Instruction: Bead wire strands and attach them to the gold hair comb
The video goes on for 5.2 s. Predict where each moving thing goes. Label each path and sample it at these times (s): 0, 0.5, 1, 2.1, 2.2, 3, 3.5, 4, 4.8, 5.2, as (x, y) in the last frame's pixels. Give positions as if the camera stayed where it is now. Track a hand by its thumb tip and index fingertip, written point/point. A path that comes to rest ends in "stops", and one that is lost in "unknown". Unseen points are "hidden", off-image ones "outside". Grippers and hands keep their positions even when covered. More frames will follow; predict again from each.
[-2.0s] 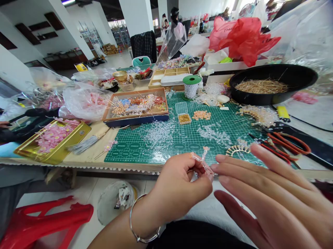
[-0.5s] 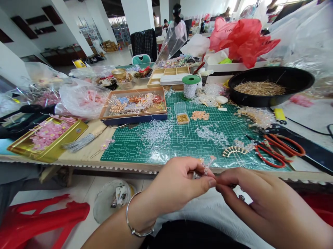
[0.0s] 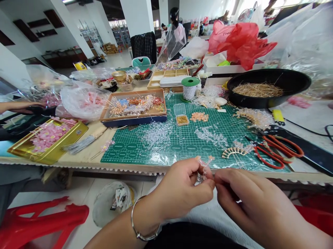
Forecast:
beaded wire strand: (204, 169) (212, 186) (217, 192) (214, 202) (217, 194) (227, 174) (228, 179) (231, 204) (234, 198) (235, 212)
left hand: (213, 187)/(212, 185) (210, 194)/(214, 211) (216, 204)/(218, 222) (209, 195)/(208, 199) (205, 188)/(205, 196) (222, 192)/(224, 200) (218, 191)/(224, 188) (233, 196)/(207, 189) (233, 197)/(198, 197) (241, 203)/(193, 198)

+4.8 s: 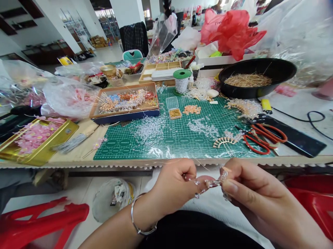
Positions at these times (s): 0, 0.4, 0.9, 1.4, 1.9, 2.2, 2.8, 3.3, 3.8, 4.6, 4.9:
beaded wire strand: (219, 182) (219, 195) (212, 207) (213, 188) (213, 172) (210, 187) (200, 196) (201, 163) (206, 175) (201, 169) (202, 168)
left hand: (218, 182)/(186, 184) (223, 186)/(181, 186) (212, 183)/(183, 175) (205, 174)/(206, 177) (204, 191)/(207, 199) (206, 175)/(192, 165) (188, 167)/(192, 175) (204, 185)/(208, 180) (202, 175)/(198, 180) (199, 173)/(202, 171) (204, 175)/(200, 172)
right hand: (223, 180)/(226, 187) (221, 191)/(229, 203) (214, 211)/(220, 213) (204, 180)/(212, 187) (218, 165)/(221, 174) (214, 184)/(220, 192) (203, 193)/(210, 198) (204, 159)/(208, 169) (212, 171)/(217, 182) (205, 166)/(211, 179) (206, 164)/(210, 178)

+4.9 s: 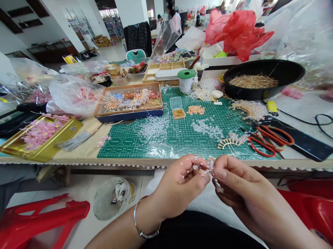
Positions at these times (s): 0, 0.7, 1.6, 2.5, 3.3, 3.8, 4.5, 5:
beaded wire strand: (210, 168) (207, 174) (208, 171) (215, 195) (218, 194) (215, 196) (213, 187) (223, 191)
left hand: (213, 176)/(208, 173) (212, 175)/(202, 178) (207, 167)/(198, 170) (159, 149)/(167, 149) (222, 195)/(212, 192) (220, 186)/(210, 187) (210, 178)/(207, 185) (217, 181)/(209, 189)
right hand: (214, 164)/(218, 179) (209, 170)/(210, 182) (213, 166)/(218, 179) (212, 188)/(223, 195) (211, 180)/(212, 181) (219, 197)/(199, 171) (204, 184)/(191, 172) (217, 188)/(210, 186)

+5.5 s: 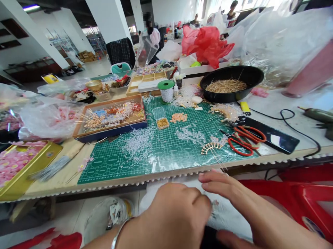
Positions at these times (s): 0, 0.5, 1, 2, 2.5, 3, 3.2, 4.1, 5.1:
beaded wire strand: (214, 206) (237, 180) (254, 160) (208, 188) (201, 191) (220, 194) (229, 196) (219, 200) (217, 200)
gold hair comb with beads: (212, 146) (212, 146) (217, 145) (187, 175) (173, 181) (167, 196) (171, 198) (174, 199) (175, 200)
left hand: (202, 215)/(203, 213) (204, 160)/(203, 167) (213, 146)/(207, 149) (196, 187)/(185, 176) (172, 190)/(170, 188) (167, 214)/(164, 208) (170, 214)/(167, 208) (171, 219)/(166, 206) (172, 219)/(166, 210)
right hand: (224, 219)/(204, 186) (252, 175)/(256, 190) (248, 136)/(253, 149) (190, 174)/(191, 176) (199, 190)/(197, 197) unknown

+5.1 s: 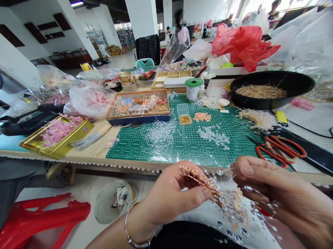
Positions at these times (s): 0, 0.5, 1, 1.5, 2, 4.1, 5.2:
beaded wire strand: (255, 194) (252, 191) (252, 191) (252, 192) (255, 194) (244, 196) (246, 201)
left hand: (216, 195)/(205, 189) (216, 194)/(204, 187) (217, 195)/(199, 185) (220, 193)/(199, 187) (214, 193)/(202, 185) (214, 197)/(204, 196) (218, 202)/(206, 200)

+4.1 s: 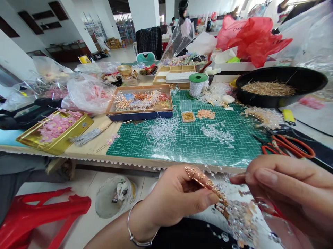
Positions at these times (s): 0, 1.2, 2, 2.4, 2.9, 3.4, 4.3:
beaded wire strand: (258, 201) (263, 207) (238, 193) (238, 192) (235, 192) (233, 197) (232, 186)
gold hair comb with beads: (213, 188) (216, 190) (214, 192) (214, 189) (213, 190) (217, 190) (222, 189)
left hand: (228, 203)/(214, 199) (234, 209)/(217, 204) (232, 207)/(216, 205) (234, 217)/(214, 202) (233, 214)/(213, 201) (238, 221)/(220, 203) (220, 194)/(231, 208)
right hand: (256, 173)/(251, 187) (252, 181)/(255, 194) (249, 188)/(250, 200) (244, 190)/(244, 197) (234, 189)/(249, 205) (225, 192)/(237, 204) (225, 189)/(228, 200)

